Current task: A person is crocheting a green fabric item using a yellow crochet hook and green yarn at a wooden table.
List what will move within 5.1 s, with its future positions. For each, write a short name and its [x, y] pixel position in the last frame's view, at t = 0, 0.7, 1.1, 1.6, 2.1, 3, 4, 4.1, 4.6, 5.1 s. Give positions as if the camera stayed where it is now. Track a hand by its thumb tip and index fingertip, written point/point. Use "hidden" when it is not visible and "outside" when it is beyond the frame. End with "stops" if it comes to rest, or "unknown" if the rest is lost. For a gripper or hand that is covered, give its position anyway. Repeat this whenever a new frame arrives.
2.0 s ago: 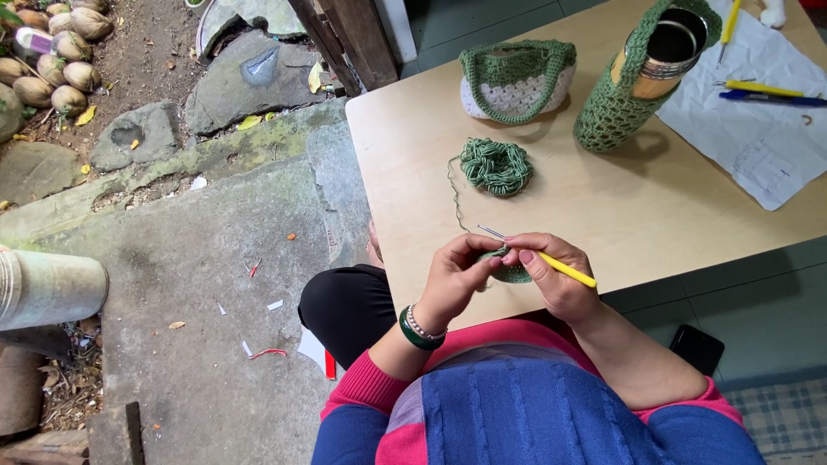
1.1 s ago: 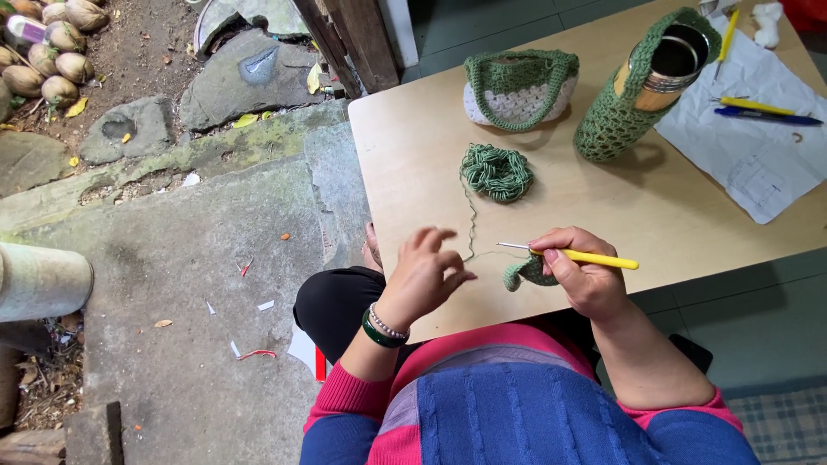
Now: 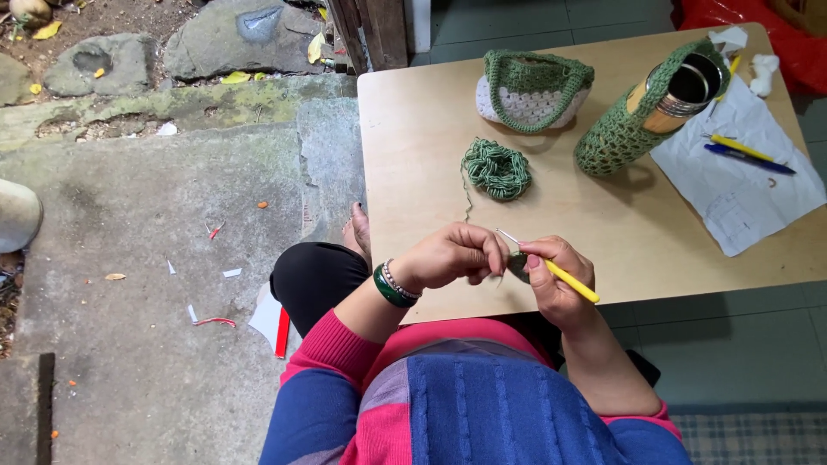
yellow crochet hook: [556, 270] [576, 273] [565, 255] [560, 262] [555, 257] [571, 285] [570, 322] [571, 323] [547, 266] [519, 255]
small green crochet piece: [519, 265] [524, 264] [512, 266] [506, 273] [506, 275] [507, 272] [494, 284] [494, 285] [507, 279] [509, 243]
left hand: [498, 260]/[498, 268] [525, 257]/[525, 225] [518, 258]/[513, 213] [505, 258]/[506, 220] [506, 263]/[506, 214] [497, 260]/[498, 220] [502, 275]/[511, 227] [500, 273]/[509, 228] [512, 271]/[514, 226] [502, 245]/[496, 218]
right hand: [533, 255]/[522, 248] [555, 255]/[556, 251] [561, 253]/[551, 244] [548, 260]/[543, 252] [550, 256]/[545, 256] [534, 273]/[550, 272] [533, 309]/[539, 301] [534, 310]/[540, 301] [549, 255]/[532, 253] [531, 254]/[517, 242]

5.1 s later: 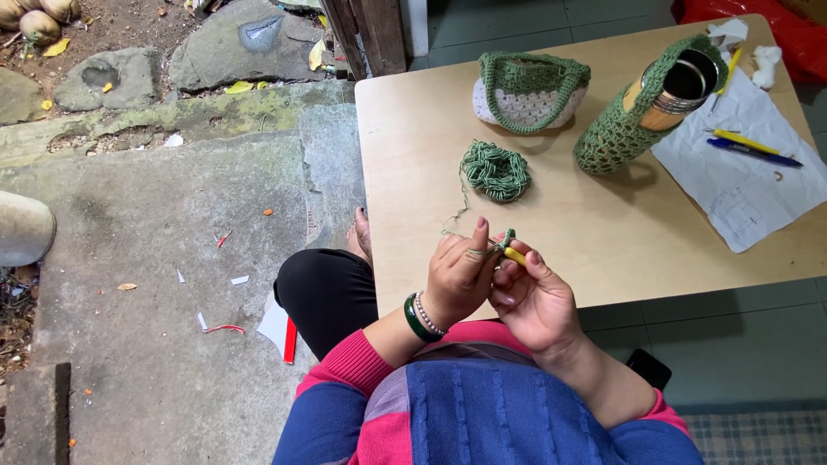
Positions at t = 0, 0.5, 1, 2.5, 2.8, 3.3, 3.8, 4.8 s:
yellow crochet hook: [517, 257] [561, 283] [566, 300] [567, 267] [575, 279] [551, 300] [538, 313] [525, 262]
small green crochet piece: [505, 245] [492, 285] [483, 302] [493, 299] [491, 298] [496, 295] [479, 297] [498, 252]
left hand: [497, 249]/[489, 221] [496, 276]/[491, 223] [490, 301]/[507, 243] [492, 292]/[500, 272] [488, 286]/[504, 252] [493, 286]/[505, 246] [491, 286]/[505, 247] [490, 250]/[488, 220]
right hand: [529, 256]/[514, 245] [551, 284]/[537, 272] [549, 304]/[539, 292] [557, 264]/[546, 270] [554, 270]/[544, 276] [516, 282]/[507, 278] [509, 313]/[503, 308] [529, 255]/[516, 249]

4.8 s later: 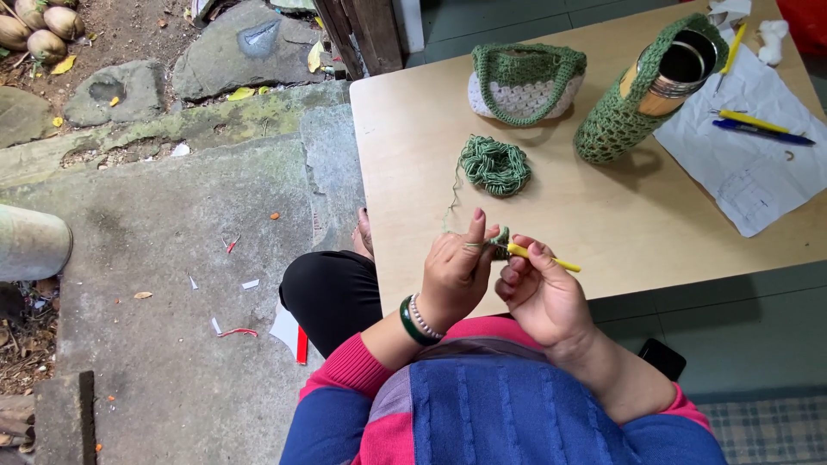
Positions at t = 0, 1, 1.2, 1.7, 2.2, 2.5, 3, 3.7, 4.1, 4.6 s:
yellow crochet hook: [527, 254] [574, 295] [581, 286] [555, 254] [576, 267] [578, 270] [571, 288] [578, 276] [550, 289] [537, 313]
small green crochet piece: [498, 245] [476, 305] [482, 301] [494, 295] [496, 296] [498, 295] [498, 290] [492, 292] [497, 292] [480, 295]
left hand: [489, 244]/[485, 214] [490, 292]/[505, 249] [495, 295]/[514, 255] [494, 280]/[508, 245] [491, 284]/[504, 246] [490, 286]/[506, 248] [490, 281]/[496, 234] [486, 273]/[494, 235] [497, 277]/[505, 250] [481, 282]/[505, 238]
right hand: [530, 247]/[517, 242] [559, 307]/[548, 300] [574, 291]/[558, 287] [553, 246]/[544, 249] [564, 257]/[556, 261] [565, 260]/[555, 262] [541, 274]/[533, 272] [561, 265]/[553, 269] [517, 275]/[513, 268] [511, 316]/[503, 311]

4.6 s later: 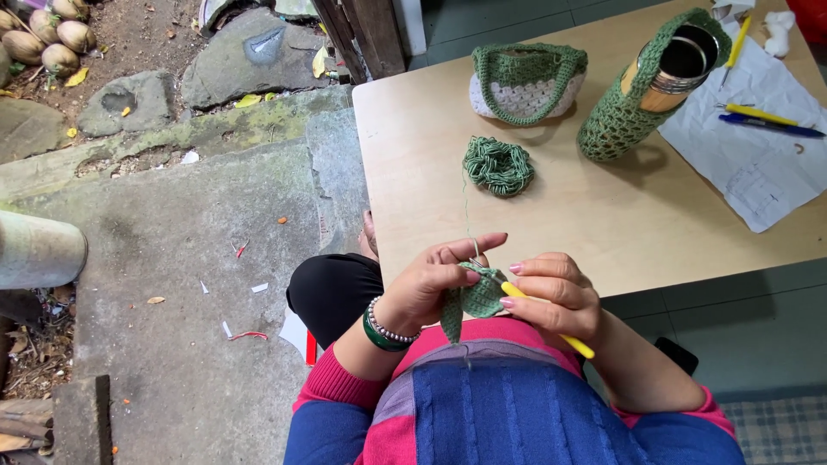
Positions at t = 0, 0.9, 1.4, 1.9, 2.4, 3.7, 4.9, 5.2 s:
yellow crochet hook: [536, 310] [538, 261] [546, 265] [575, 285] [558, 274] [570, 278] [579, 306] [577, 282]
small green crochet piece: [479, 293] [493, 278] [492, 264] [481, 302] [511, 299] [500, 298] [492, 295] [503, 292]
left hand: [480, 280]/[504, 235] [494, 264]/[485, 211] [502, 262]/[481, 208] [489, 290]/[498, 234] [515, 294]/[519, 236] [496, 279]/[508, 240] [491, 271]/[502, 238] [500, 275]/[505, 218]
right hand: [510, 314]/[502, 308] [536, 255]/[522, 251] [550, 266]/[538, 251] [563, 298]/[551, 285] [547, 272]/[534, 274] [551, 269]/[543, 271] [561, 319]/[545, 303] [573, 281]/[559, 276]

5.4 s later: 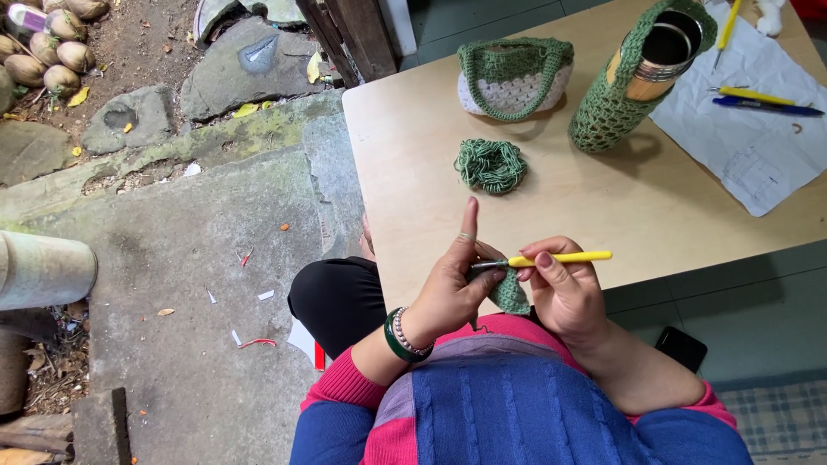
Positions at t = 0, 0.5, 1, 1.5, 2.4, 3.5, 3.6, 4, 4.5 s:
yellow crochet hook: [543, 260] [537, 260] [550, 241] [542, 241] [527, 239] [541, 259] [550, 262] [570, 282] [538, 260]
small green crochet piece: [508, 291] [492, 297] [539, 290] [542, 297] [508, 277] [488, 270] [487, 280] [479, 310] [499, 296]
left hand: [496, 271]/[474, 206] [467, 241]/[471, 210] [460, 238]/[463, 243] [497, 300]/[497, 299] [506, 268]/[499, 223] [486, 262]/[466, 209] [487, 269]/[470, 210] [485, 294]/[497, 239] [508, 288]/[503, 225]
right hand: [543, 254]/[533, 252] [530, 252]/[522, 264] [541, 230]/[533, 240] [527, 235]/[522, 247] [526, 226]/[513, 233] [539, 265]/[531, 252] [543, 272]/[534, 257] [557, 295]/[546, 287] [533, 255]/[524, 256]

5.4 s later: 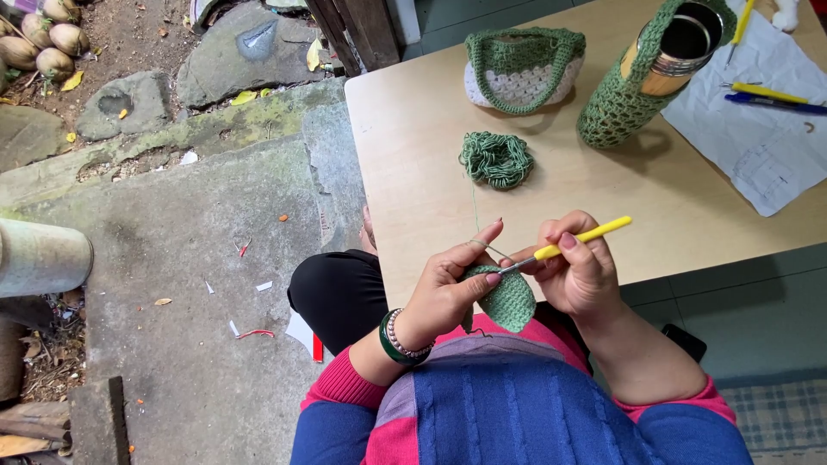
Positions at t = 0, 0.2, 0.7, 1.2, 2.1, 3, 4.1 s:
yellow crochet hook: [563, 245] [580, 252] [587, 263] [523, 299] [539, 256] [574, 278] [564, 244]
small green crochet piece: [505, 298] [505, 300] [509, 291] [492, 283] [499, 280] [493, 288] [502, 299]
left hand: [497, 272]/[498, 228] [496, 275]/[497, 229] [493, 277]/[504, 231] [490, 268]/[481, 217] [503, 264]/[488, 209] [493, 274]/[478, 208] [497, 280]/[500, 230]
right hand: [565, 235]/[557, 239] [577, 244]/[569, 248] [578, 256]/[568, 256] [507, 289]/[501, 283] [539, 252]/[528, 247] [559, 290]/[552, 277] [566, 236]/[558, 242]

